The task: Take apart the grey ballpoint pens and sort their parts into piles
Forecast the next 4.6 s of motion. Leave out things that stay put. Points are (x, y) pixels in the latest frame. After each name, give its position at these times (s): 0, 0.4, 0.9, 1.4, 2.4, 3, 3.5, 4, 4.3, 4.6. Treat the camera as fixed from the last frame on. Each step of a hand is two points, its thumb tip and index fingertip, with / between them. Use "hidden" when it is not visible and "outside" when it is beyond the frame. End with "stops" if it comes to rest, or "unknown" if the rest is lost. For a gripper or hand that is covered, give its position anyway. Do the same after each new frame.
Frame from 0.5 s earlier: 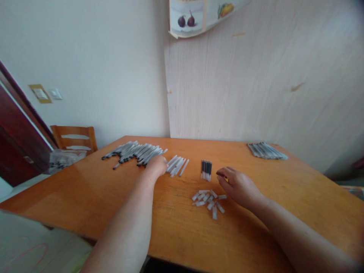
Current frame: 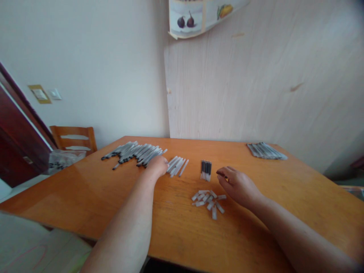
grey ballpoint pen (barrel): (160, 155) (160, 155) (160, 155) (160, 155) (159, 157) (158, 157) (161, 157) (195, 153) (213, 162) (213, 166)
translucent pen cap: hidden hidden hidden hidden hidden hidden (168, 151) (208, 147) (228, 159) hidden
left hand: (168, 166)/(167, 170) (168, 166)/(168, 170) (168, 166)/(168, 170) (158, 161)/(159, 161) (155, 162)/(154, 162) (160, 163)/(155, 162) (161, 160)/(156, 162) (186, 158)/(184, 160) (198, 166)/(197, 167) (203, 172)/(201, 170)
right hand: (221, 177)/(218, 177) (221, 177)/(218, 176) (221, 177)/(217, 176) (221, 177)/(218, 177) (221, 177)/(219, 178) (221, 177)/(219, 179) (222, 176)/(219, 173) (225, 167)/(224, 165) (231, 160)/(227, 164) (230, 161)/(230, 167)

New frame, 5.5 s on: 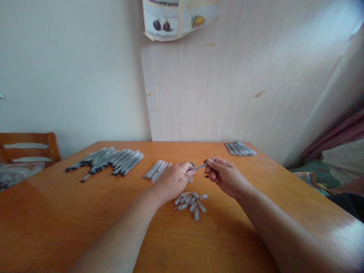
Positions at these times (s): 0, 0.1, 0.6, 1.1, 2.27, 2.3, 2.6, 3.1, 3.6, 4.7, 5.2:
grey ballpoint pen (barrel): (196, 168) (196, 168) (196, 169) (196, 169) (176, 158) (176, 158) (176, 159) (174, 157) (178, 159) (182, 160) (182, 160)
small black pen end plug: hidden hidden hidden hidden hidden hidden hidden hidden (181, 177) (194, 174) (194, 174)
left hand: (194, 172)/(193, 176) (194, 172)/(193, 176) (194, 171)/(193, 177) (193, 170)/(194, 177) (176, 158)/(179, 164) (176, 158)/(179, 164) (176, 158)/(178, 164) (175, 157)/(179, 161) (180, 161)/(182, 161) (186, 163)/(184, 163) (187, 162)/(184, 163)
right hand: (209, 161)/(208, 167) (209, 161)/(209, 167) (209, 161)/(207, 166) (209, 160)/(207, 165) (212, 193)/(211, 193) (212, 195)/(212, 195) (216, 202)/(214, 202) (209, 197)/(212, 197) (195, 181)/(197, 185) (193, 175)/(196, 186) (193, 175)/(196, 186)

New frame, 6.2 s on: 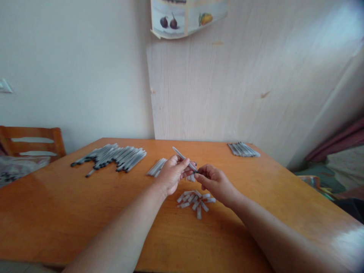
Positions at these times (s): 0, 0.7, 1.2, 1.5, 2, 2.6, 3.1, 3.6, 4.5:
right hand: (196, 175)/(198, 177) (197, 173)/(199, 181) (197, 173)/(200, 180) (196, 176)/(200, 177) (198, 175)/(200, 177) (199, 177)/(199, 173) (204, 177)/(197, 178) (203, 179)/(196, 180) (205, 175)/(202, 174)

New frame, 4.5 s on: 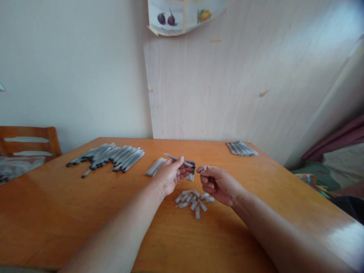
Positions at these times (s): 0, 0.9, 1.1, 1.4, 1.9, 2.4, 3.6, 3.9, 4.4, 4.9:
grey ballpoint pen (barrel): (179, 161) (187, 158) (188, 158) (192, 156) (188, 159) (183, 160) (175, 157) (175, 157) (179, 159) (182, 160)
small black pen end plug: (194, 168) (203, 170) (203, 169) (206, 168) (204, 169) (203, 169) (216, 168) (218, 167) hidden hidden
left hand: (184, 158)/(184, 162) (194, 156)/(190, 159) (195, 154)/(191, 159) (198, 155)/(196, 157) (195, 160)/(193, 163) (190, 160)/(189, 162) (180, 157)/(181, 159) (181, 158)/(180, 160) (186, 160)/(184, 162) (190, 161)/(188, 163)
right hand: (203, 174)/(200, 173) (205, 167)/(201, 174) (205, 167)/(201, 174) (206, 166)/(205, 172) (204, 170)/(206, 174) (202, 172)/(205, 172) (218, 168)/(217, 169) (218, 167)/(218, 170) (215, 162)/(212, 163) (200, 171)/(200, 174)

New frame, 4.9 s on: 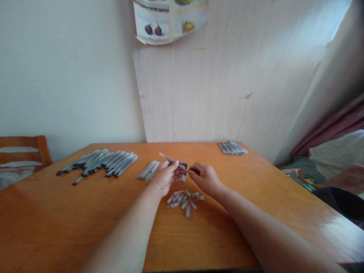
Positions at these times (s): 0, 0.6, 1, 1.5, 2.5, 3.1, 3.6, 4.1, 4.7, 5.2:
grey ballpoint pen (barrel): (173, 162) (144, 156) (143, 155) (148, 156) (154, 158) (153, 159) (152, 158) (144, 154) (152, 156) (154, 162)
black ink refill: (188, 171) (180, 165) (188, 168) (189, 172) (190, 172) (187, 172) stops
left hand: (180, 162)/(179, 164) (153, 154)/(153, 157) (156, 154)/(155, 158) (161, 156)/(161, 159) (168, 159)/(167, 162) (167, 158)/(166, 162) (165, 157)/(164, 162) (155, 159)/(156, 158) (154, 163)/(154, 162) (149, 169)/(150, 168)

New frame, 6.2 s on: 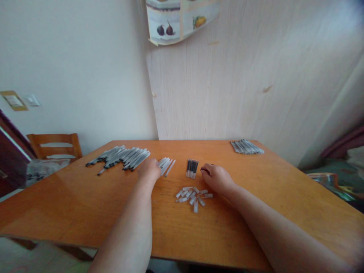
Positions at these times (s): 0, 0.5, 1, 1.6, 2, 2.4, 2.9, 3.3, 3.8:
grey ballpoint pen (barrel): (162, 163) (161, 163) (153, 167) stops
left hand: (157, 168)/(158, 168) (158, 168)/(158, 168) (157, 165)/(158, 166) (156, 160)/(157, 161) (143, 161)/(144, 159) (130, 168)/(129, 165) (130, 169)/(129, 166) (131, 169)/(130, 168) (131, 169)/(131, 169)

